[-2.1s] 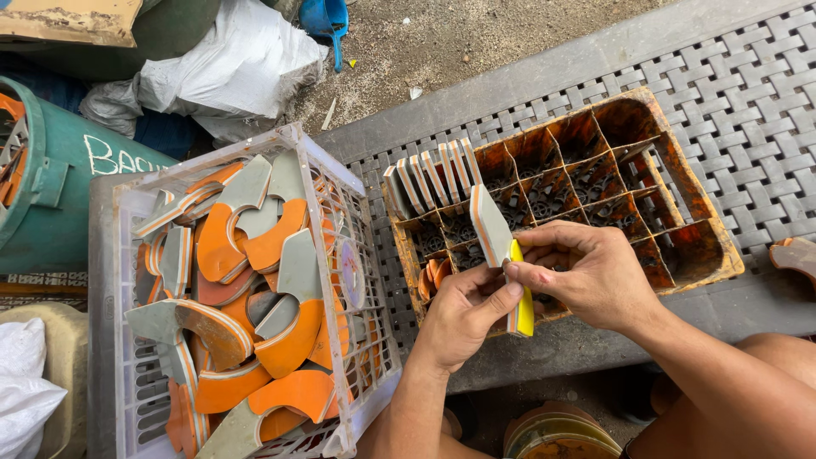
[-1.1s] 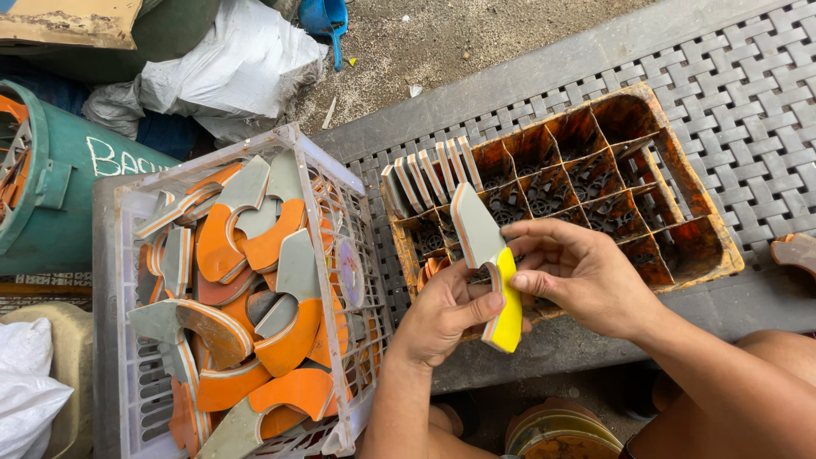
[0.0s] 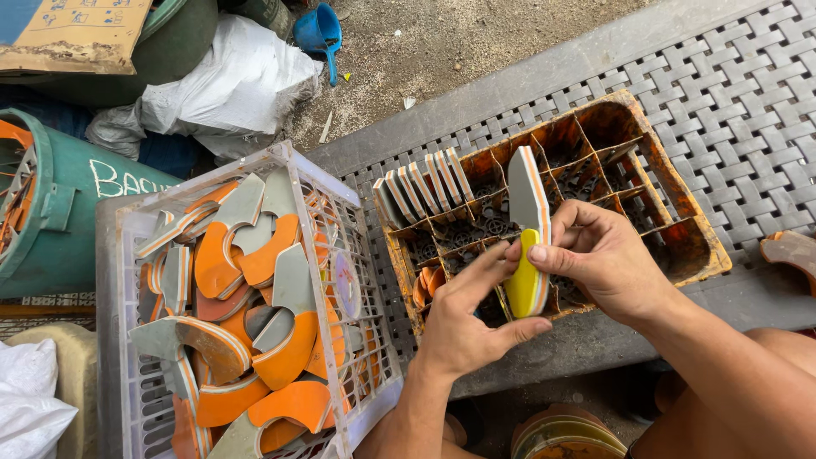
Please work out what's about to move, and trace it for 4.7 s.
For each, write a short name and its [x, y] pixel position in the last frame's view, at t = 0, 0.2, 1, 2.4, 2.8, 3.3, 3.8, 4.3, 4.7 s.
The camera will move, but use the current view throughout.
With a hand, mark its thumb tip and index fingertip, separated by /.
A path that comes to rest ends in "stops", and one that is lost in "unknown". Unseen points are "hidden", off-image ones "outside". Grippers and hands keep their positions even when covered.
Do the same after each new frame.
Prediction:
grey layered knife-shaped cutout: [533, 222] [533, 223] [410, 222] [462, 227] [447, 222] [444, 227] [479, 227] [488, 225] [491, 224]
yellow curved handle piece: [524, 274] [523, 274] [417, 250] [458, 252] [447, 252] [437, 262] [475, 259] [489, 258] [491, 262]
yellow curved handle piece: hidden hidden hidden [516, 305] [513, 308] [541, 254] [524, 257] [503, 260] [509, 274]
left hand: [549, 333]/[506, 246] [547, 327]/[521, 268] [440, 262]/[426, 232] [472, 267]/[479, 245] [463, 265]/[464, 238] [439, 271]/[462, 242] [489, 284]/[493, 248] [507, 288]/[503, 249] [515, 287]/[493, 245]
right hand: [541, 247]/[553, 243] [539, 249]/[553, 250] [500, 329]/[483, 323] [515, 229]/[510, 218] [536, 305]/[520, 293] [544, 234]/[518, 215] [524, 265]/[515, 225] [509, 270]/[506, 235] [508, 273]/[501, 243]

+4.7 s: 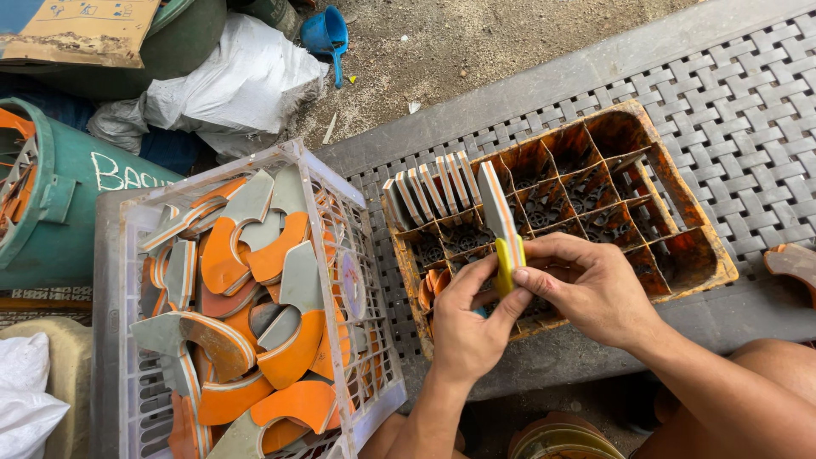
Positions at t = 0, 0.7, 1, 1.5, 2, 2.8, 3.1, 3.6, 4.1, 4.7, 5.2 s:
grey layered knife-shaped cutout: [504, 229] [524, 237] [535, 236] [529, 242] [526, 242] [530, 244] [529, 246] [522, 250] [544, 232] [533, 249] [521, 246]
yellow curved handle piece: [504, 268] [515, 269] [519, 271] [518, 277] [518, 277] [517, 278] [516, 279] [513, 281] [519, 289] [527, 300] [519, 299]
yellow curved handle piece: [525, 279] [534, 305] [537, 303] [532, 308] [534, 304] [533, 308] [532, 308] [530, 308] [531, 287] [547, 304] [547, 294]
left hand: [529, 294]/[505, 252] [521, 290]/[518, 263] [523, 291]/[521, 273] [523, 293]/[524, 279] [524, 294]/[524, 279] [524, 296]/[525, 281] [523, 298]/[523, 279] [524, 295]/[528, 279] [534, 303]/[531, 294] [564, 350]/[552, 286] [563, 328]/[538, 287]
right hand: [520, 280]/[512, 250] [526, 273]/[507, 236] [522, 259]/[510, 240] [517, 263]/[509, 246] [517, 260]/[510, 246] [518, 268]/[509, 249] [517, 272]/[506, 251] [513, 271]/[503, 257] [529, 266]/[514, 256] [555, 292]/[514, 283] [538, 291]/[517, 277]

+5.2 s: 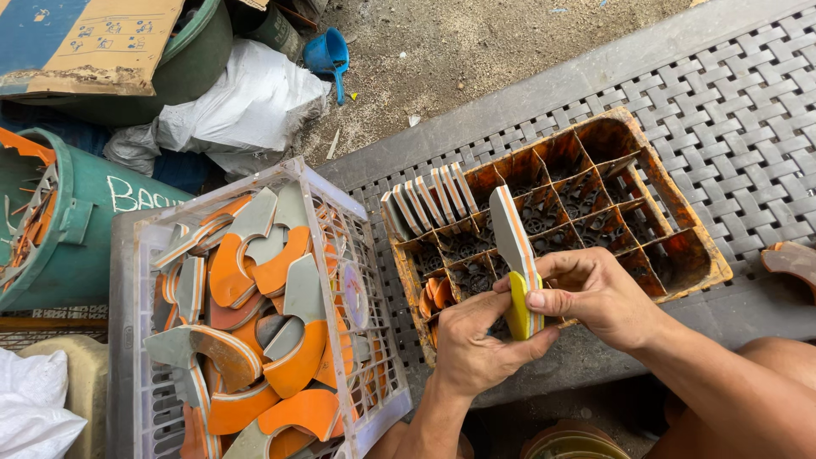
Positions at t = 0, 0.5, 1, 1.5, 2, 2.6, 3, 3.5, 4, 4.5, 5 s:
grey layered knife-shaped cutout: [518, 254] [517, 252] [535, 254] [537, 256] [554, 215] [505, 219] [266, 275] [217, 328] stops
yellow curved handle piece: [518, 306] [522, 303] [509, 295] [508, 295] [545, 269] [511, 276] [306, 310] [264, 337] stops
yellow curved handle piece: [539, 301] [534, 297] [530, 292] [527, 290] [563, 271] [531, 277] hidden hidden hidden hidden hidden
blue curved handle piece: hidden hidden hidden hidden hidden hidden hidden hidden [469, 340] [489, 310] [435, 278]
left hand: [558, 334]/[533, 294] [558, 338]/[528, 289] [534, 313]/[521, 296] [530, 309]/[515, 294] [523, 335]/[465, 274] [476, 307]/[478, 305] [484, 320]/[478, 325] [434, 309]/[437, 297] [408, 283]/[401, 273] [495, 338]/[484, 298] [445, 289]/[430, 272]
right hand: [533, 298]/[513, 285] [526, 285]/[510, 277] [547, 276]/[526, 255] [542, 271]/[526, 260] [567, 243]/[529, 229] [505, 230]/[483, 239] [268, 292]/[282, 282] [395, 187]/[415, 186] [482, 345]/[464, 319] [510, 302]/[506, 271] [459, 213]/[459, 162]

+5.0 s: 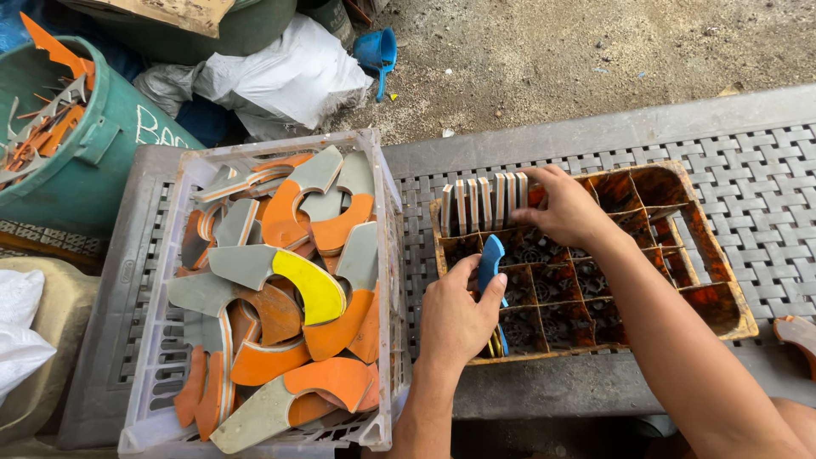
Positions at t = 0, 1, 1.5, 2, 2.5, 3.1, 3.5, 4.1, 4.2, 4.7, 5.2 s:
grey layered knife-shaped cutout: [523, 196] [623, 273] [637, 259] [619, 276] [615, 284] [605, 277] [597, 282] [586, 286] [594, 278] [627, 265] [644, 295]
blue curved handle piece: [491, 265] [538, 283] [577, 302] [585, 306] [589, 312] [586, 310] [582, 315] [574, 316] [581, 315] [604, 309] [594, 306]
left hand: [503, 276]/[484, 260] [541, 287]/[542, 274] [590, 316]/[574, 297] [602, 323]/[574, 296] [605, 328]/[583, 300] [601, 322]/[586, 301] [596, 325]/[588, 306] [589, 325]/[587, 314] [600, 323]/[589, 308] [631, 367]/[599, 305] [620, 342]/[587, 303]
right hand: [512, 214]/[522, 166] [608, 274]/[630, 214] [654, 264]/[623, 212] [604, 297]/[593, 271] [599, 303]/[590, 277] [588, 299]/[583, 279] [584, 303]/[581, 280] [575, 307]/[572, 287] [581, 302]/[576, 284] [607, 288]/[596, 277] [615, 308]/[616, 273]

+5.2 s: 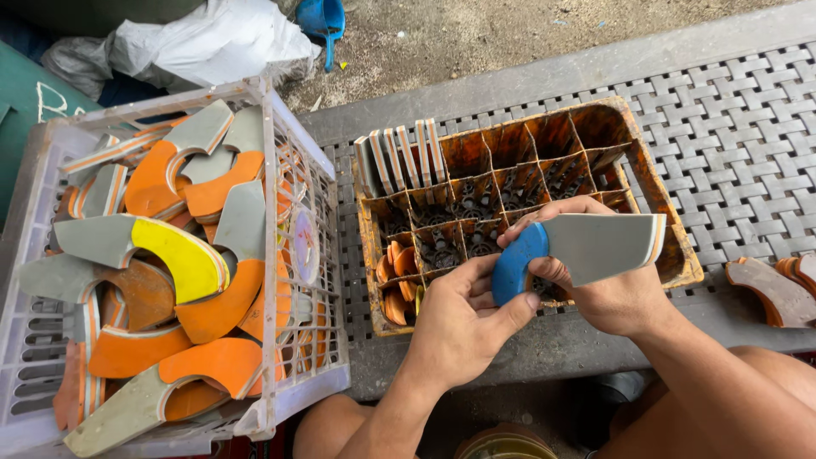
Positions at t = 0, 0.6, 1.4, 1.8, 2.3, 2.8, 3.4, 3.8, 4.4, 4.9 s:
grey layered knife-shaped cutout: [571, 246] [550, 233] [526, 251] [364, 193] [372, 198] [382, 198] [463, 230] [474, 228] [479, 233] [482, 227]
blue curved handle piece: [514, 263] [527, 256] [517, 285] [393, 247] [402, 256] [410, 255] [469, 288] [480, 288] hidden hidden
blue curved handle piece: hidden hidden hidden hidden hidden [449, 298] [549, 240] [514, 268] [507, 279] [515, 276]
left hand: [538, 301]/[514, 261] [534, 284]/[538, 265] [527, 310]/[525, 284] [387, 224]/[396, 207] [392, 231]/[400, 211] [403, 231]/[412, 214] [474, 267]/[492, 258] [482, 265]/[493, 247] [491, 271]/[501, 251] [508, 285]/[513, 261]
right hand: [532, 262]/[537, 222] [534, 260]/[529, 220] [532, 258]/[513, 245] [462, 285]/[448, 265] [447, 306]/[435, 292] [469, 283]/[439, 277] [530, 230]/[519, 188] [515, 262]/[506, 224] [507, 264]/[503, 228] [514, 263]/[508, 230]

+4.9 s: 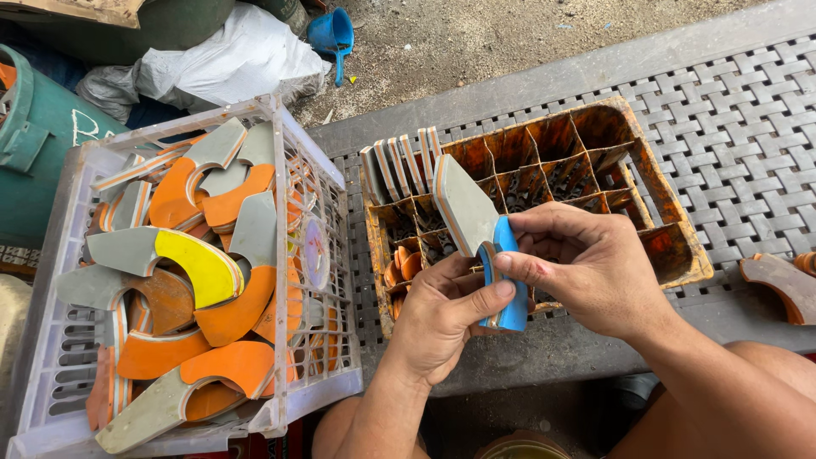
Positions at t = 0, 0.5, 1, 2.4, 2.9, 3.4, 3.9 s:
grey layered knife-shaped cutout: [477, 229] [477, 234] [506, 220] [526, 231] [508, 219] [506, 207] [266, 150]
blue curved handle piece: [510, 277] [509, 278] [515, 283] [521, 296] [507, 264] [511, 258] [318, 193]
left hand: [503, 285]/[509, 262] [504, 288]/[504, 261] [504, 316]/[503, 274] [547, 354]/[516, 309] [523, 286]/[499, 268] [525, 287]/[494, 277] [476, 328]/[445, 325]
right hand: [508, 264]/[503, 232] [507, 267]/[505, 237] [527, 258]/[524, 256] [524, 273]/[529, 238] [524, 243]/[517, 230] [523, 230]/[514, 218] [269, 153]/[287, 145]

